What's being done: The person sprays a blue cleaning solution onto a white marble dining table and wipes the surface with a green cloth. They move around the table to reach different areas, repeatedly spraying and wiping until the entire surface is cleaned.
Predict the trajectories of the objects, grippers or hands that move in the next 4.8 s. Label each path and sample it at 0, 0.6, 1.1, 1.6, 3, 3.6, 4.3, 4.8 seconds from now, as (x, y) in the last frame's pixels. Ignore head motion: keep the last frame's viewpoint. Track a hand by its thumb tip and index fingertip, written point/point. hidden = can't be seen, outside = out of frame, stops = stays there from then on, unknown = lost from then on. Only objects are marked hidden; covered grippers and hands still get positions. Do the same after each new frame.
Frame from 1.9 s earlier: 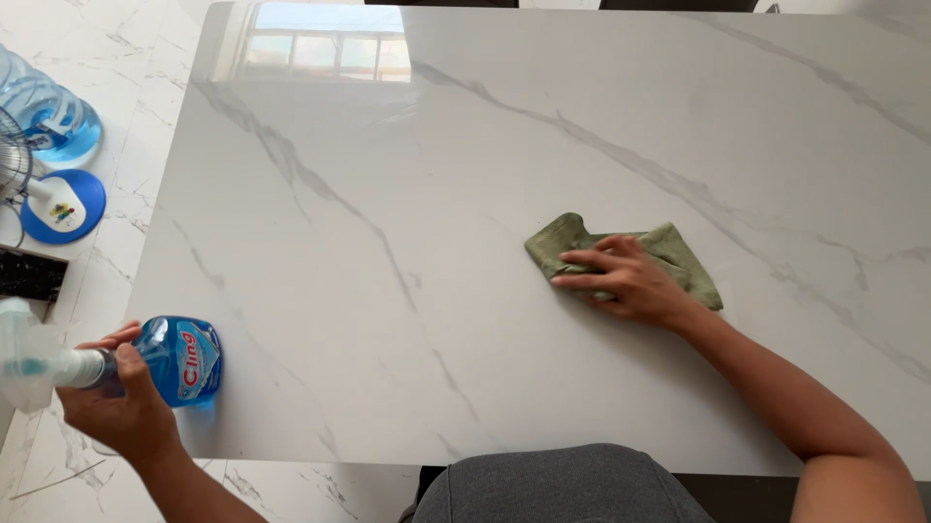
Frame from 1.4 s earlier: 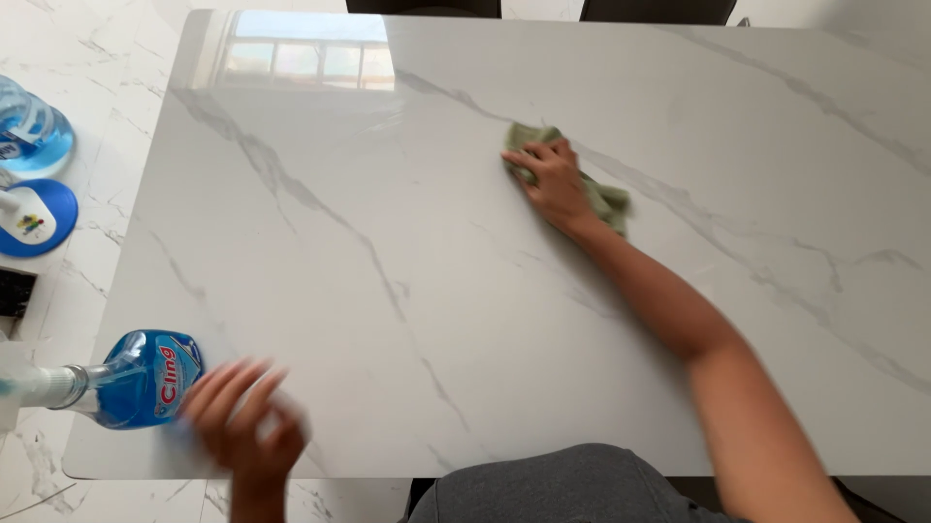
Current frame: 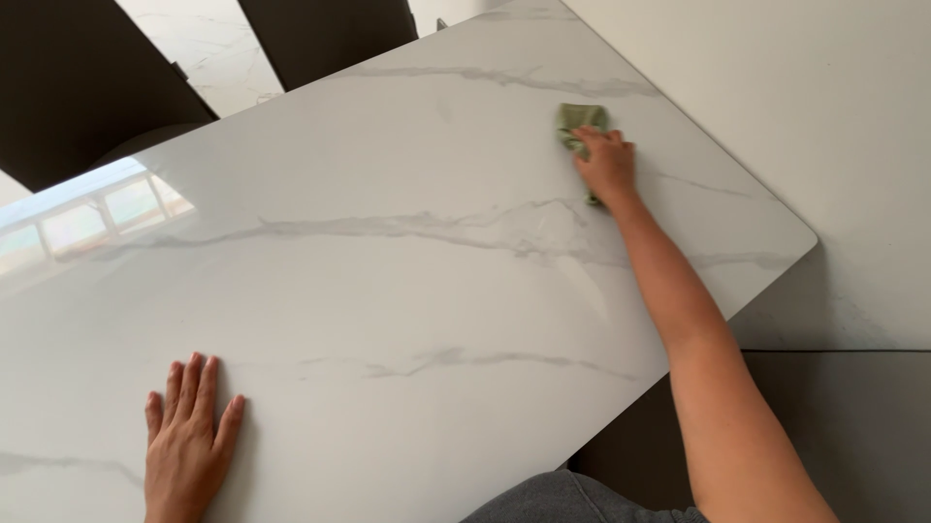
green cloth: (586, 142) (558, 217) (527, 268) (489, 135) (645, 118) (532, 245) (614, 191) (771, 227)
left hand: (236, 403)/(209, 359) (274, 335)/(276, 332) (471, 254)/(448, 219) (476, 257)/(448, 218) (474, 256)/(449, 219) (461, 259)/(450, 223) stops
right hand: (576, 155)/(572, 131) (547, 240)/(534, 216) (531, 298)/(504, 275) (482, 152)/(470, 128) (630, 124)/(639, 110) (527, 279)/(512, 249) (608, 215)/(604, 184) (744, 236)/(760, 219)

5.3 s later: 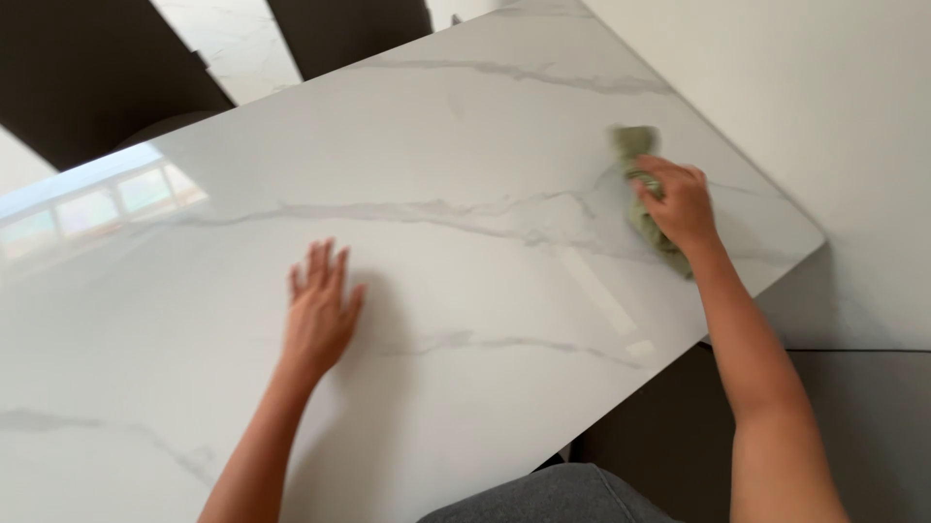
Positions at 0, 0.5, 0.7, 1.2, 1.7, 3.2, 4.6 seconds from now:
green cloth: (646, 195) (541, 201) (442, 236) (368, 247) (333, 202) (269, 230) (433, 225)
left hand: (362, 291)/(345, 253) (285, 338)/(261, 306) (284, 338)/(261, 307) (284, 340)/(260, 307) (287, 341)/(264, 308) (175, 366)/(134, 345) (168, 366)/(136, 345)
right hand: (640, 186)/(640, 169) (502, 200)/(496, 182) (403, 255)/(387, 235) (332, 274)/(306, 249) (292, 213)/(272, 187) (231, 249)/(212, 216) (427, 251)/(415, 225)

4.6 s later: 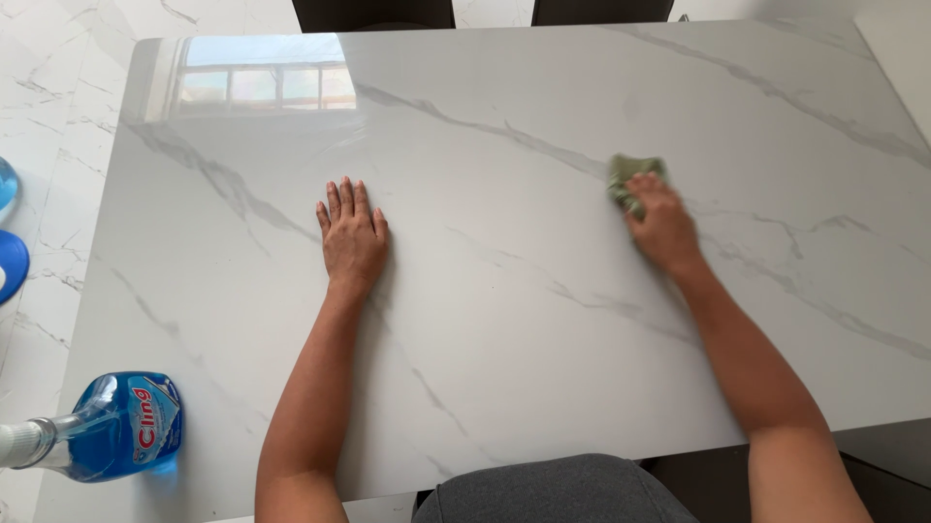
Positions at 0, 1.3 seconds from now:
green cloth: (642, 190) (463, 277)
right hand: (622, 213)/(623, 184) (439, 303)/(415, 280)

